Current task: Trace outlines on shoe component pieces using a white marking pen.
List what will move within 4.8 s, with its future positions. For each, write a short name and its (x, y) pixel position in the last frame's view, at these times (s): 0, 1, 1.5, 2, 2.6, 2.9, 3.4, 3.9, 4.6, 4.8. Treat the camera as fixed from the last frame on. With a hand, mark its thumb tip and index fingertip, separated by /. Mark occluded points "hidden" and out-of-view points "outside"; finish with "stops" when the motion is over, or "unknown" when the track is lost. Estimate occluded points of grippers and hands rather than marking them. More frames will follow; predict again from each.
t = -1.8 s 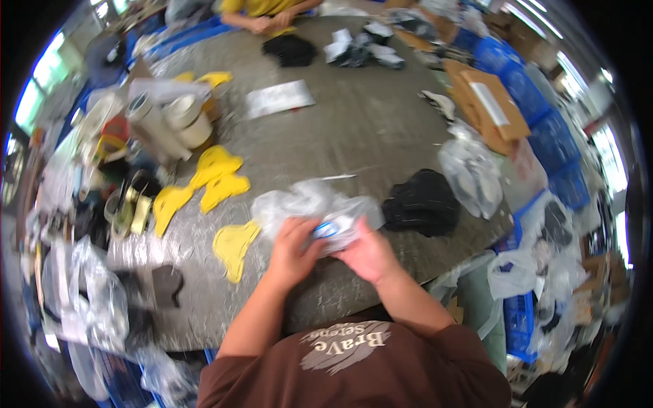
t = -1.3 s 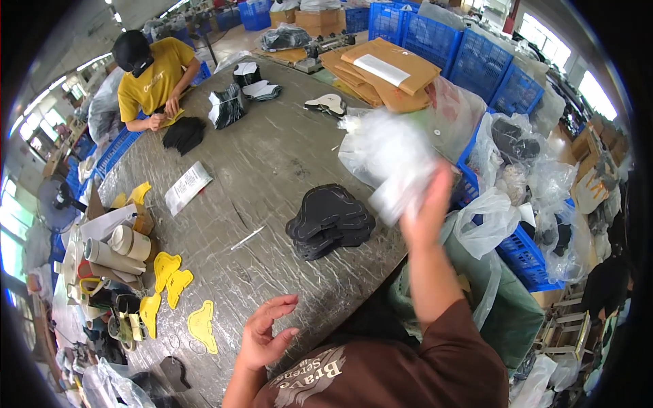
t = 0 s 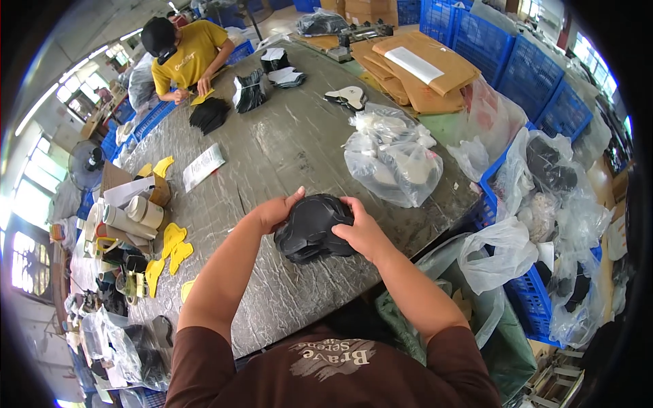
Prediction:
stack of black shoe pieces: (314, 227) (270, 267) (262, 284) (260, 289) (253, 290) (257, 292) (249, 294) (259, 291) (267, 297) (266, 296)
left hand: (301, 186)/(304, 211) (254, 245)/(263, 236) (239, 287)/(249, 258) (239, 315)/(242, 267) (235, 327)/(231, 266) (263, 338)/(233, 269) (240, 317)/(229, 261) (264, 326)/(230, 269) (250, 286)/(249, 272) (252, 280)/(254, 267)
right hand: (332, 229)/(341, 200) (289, 292)/(283, 261) (285, 327)/(275, 261) (280, 328)/(267, 258) (280, 329)/(253, 261) (283, 335)/(253, 269) (274, 333)/(240, 270) (285, 317)/(243, 257) (291, 317)/(247, 270) (289, 319)/(249, 273)

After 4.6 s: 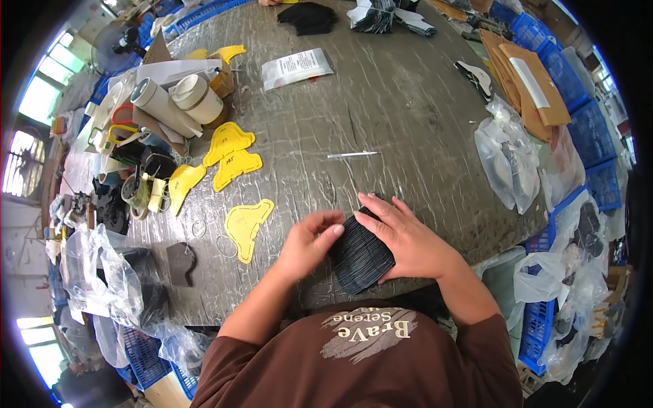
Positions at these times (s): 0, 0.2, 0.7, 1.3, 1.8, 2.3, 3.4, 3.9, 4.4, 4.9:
left hand: (341, 233)/(337, 214) (345, 227)/(346, 210) (347, 236)/(350, 210) (340, 229)/(352, 210) (343, 236)/(345, 205) (341, 235)/(345, 207) unknown
right hand: (379, 280)/(355, 215) (378, 282)/(358, 220) (373, 279)/(362, 229) (372, 281)/(359, 229) (371, 281)/(359, 231) stops

